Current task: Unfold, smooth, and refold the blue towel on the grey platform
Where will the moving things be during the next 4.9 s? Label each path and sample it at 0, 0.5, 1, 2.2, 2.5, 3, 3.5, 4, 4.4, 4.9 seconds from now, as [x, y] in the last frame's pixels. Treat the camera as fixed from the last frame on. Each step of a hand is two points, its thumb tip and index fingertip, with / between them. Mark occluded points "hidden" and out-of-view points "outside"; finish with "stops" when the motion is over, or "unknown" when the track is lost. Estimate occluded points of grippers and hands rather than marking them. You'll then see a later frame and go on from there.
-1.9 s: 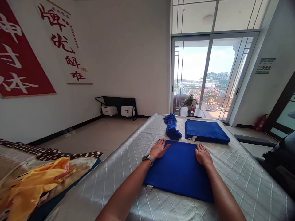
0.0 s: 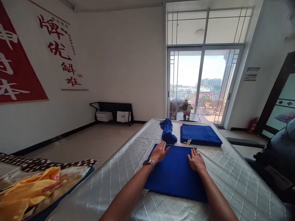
left hand: [170, 148]/[167, 143] [190, 156]/[189, 151] [164, 151]/[161, 146] [162, 150]/[157, 146] [183, 157]/[180, 149] [173, 159]/[169, 152] [162, 158]/[158, 152] [162, 157]/[157, 151] [162, 157]/[157, 151] [196, 171]/[192, 161]
right hand: [189, 155]/[192, 149] [190, 156]/[192, 150] [189, 155]/[193, 149] [188, 161]/[192, 154] [189, 161]/[192, 154] [189, 161]/[192, 154] [189, 161]/[193, 154] [190, 166]/[193, 158] [190, 168]/[193, 160] [192, 171]/[192, 161]

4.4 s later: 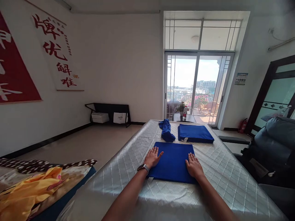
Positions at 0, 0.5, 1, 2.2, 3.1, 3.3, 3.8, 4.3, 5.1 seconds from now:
left hand: [162, 153]/[157, 149] [191, 162]/[188, 155] [160, 160]/[155, 154] [160, 161]/[155, 155] [179, 163]/[175, 155] [194, 171]/[193, 161] [159, 168]/[156, 159] [157, 169]/[152, 160] unknown

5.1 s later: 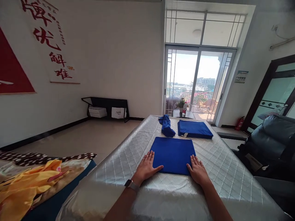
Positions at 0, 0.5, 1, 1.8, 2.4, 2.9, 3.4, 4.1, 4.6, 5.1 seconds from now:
right hand: [187, 164]/[191, 157] [188, 165]/[191, 157] [187, 165]/[191, 157] [187, 165]/[191, 157] [186, 154]/[190, 149] [187, 154]/[190, 149] [188, 155]/[189, 149] unknown

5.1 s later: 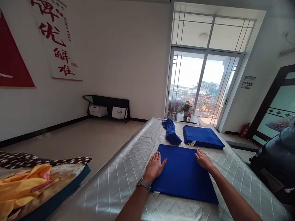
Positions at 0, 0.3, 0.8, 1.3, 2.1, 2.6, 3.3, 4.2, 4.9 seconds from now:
left hand: [167, 159]/[160, 153] [166, 160]/[159, 153] [171, 158]/[164, 152] [202, 156]/[199, 152] [173, 151]/[166, 146] [170, 148]/[163, 144] [166, 148]/[159, 144] [207, 152]/[203, 148] [191, 153]/[186, 147]

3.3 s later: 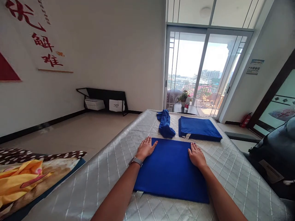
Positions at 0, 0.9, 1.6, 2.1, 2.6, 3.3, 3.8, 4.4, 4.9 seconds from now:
left hand: [157, 142]/[151, 138] [201, 146]/[198, 142] [184, 147]/[180, 141] [160, 143]/[156, 138] [160, 143]/[156, 138] [185, 159]/[182, 150] [169, 148]/[164, 141] [158, 141]/[151, 136] [183, 159]/[180, 149]

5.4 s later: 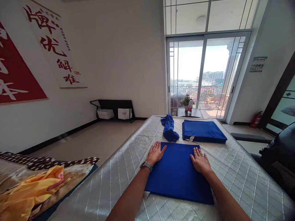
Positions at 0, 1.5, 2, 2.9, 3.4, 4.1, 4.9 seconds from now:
left hand: [166, 147]/[160, 143] [166, 147]/[162, 142] [166, 146]/[161, 142] [198, 152]/[196, 146] [179, 150]/[175, 145] [165, 147]/[159, 143] [165, 147]/[160, 142]

